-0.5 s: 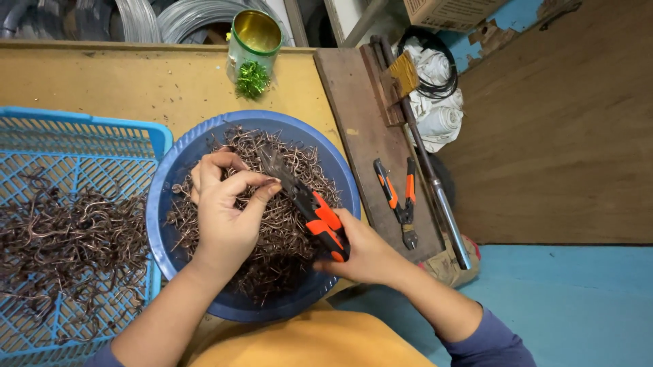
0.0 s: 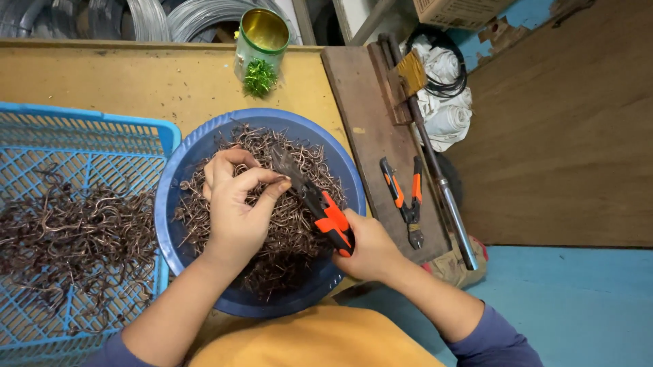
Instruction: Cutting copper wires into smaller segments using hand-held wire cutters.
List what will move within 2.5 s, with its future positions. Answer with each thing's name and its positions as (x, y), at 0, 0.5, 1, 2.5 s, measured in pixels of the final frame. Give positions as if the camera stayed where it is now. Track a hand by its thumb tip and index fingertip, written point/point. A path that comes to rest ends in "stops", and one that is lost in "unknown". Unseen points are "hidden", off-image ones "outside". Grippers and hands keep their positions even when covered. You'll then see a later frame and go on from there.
large orange and black wire cutters: (316, 202) (315, 206) (333, 190) (324, 170)
left hand: (290, 179)/(284, 184) (289, 178)/(282, 184) (287, 184)/(284, 185) (118, 162)/(112, 139)
right hand: (336, 254)/(337, 234) (337, 261)/(341, 247) (338, 249)/(338, 243) (321, 217)/(332, 194)

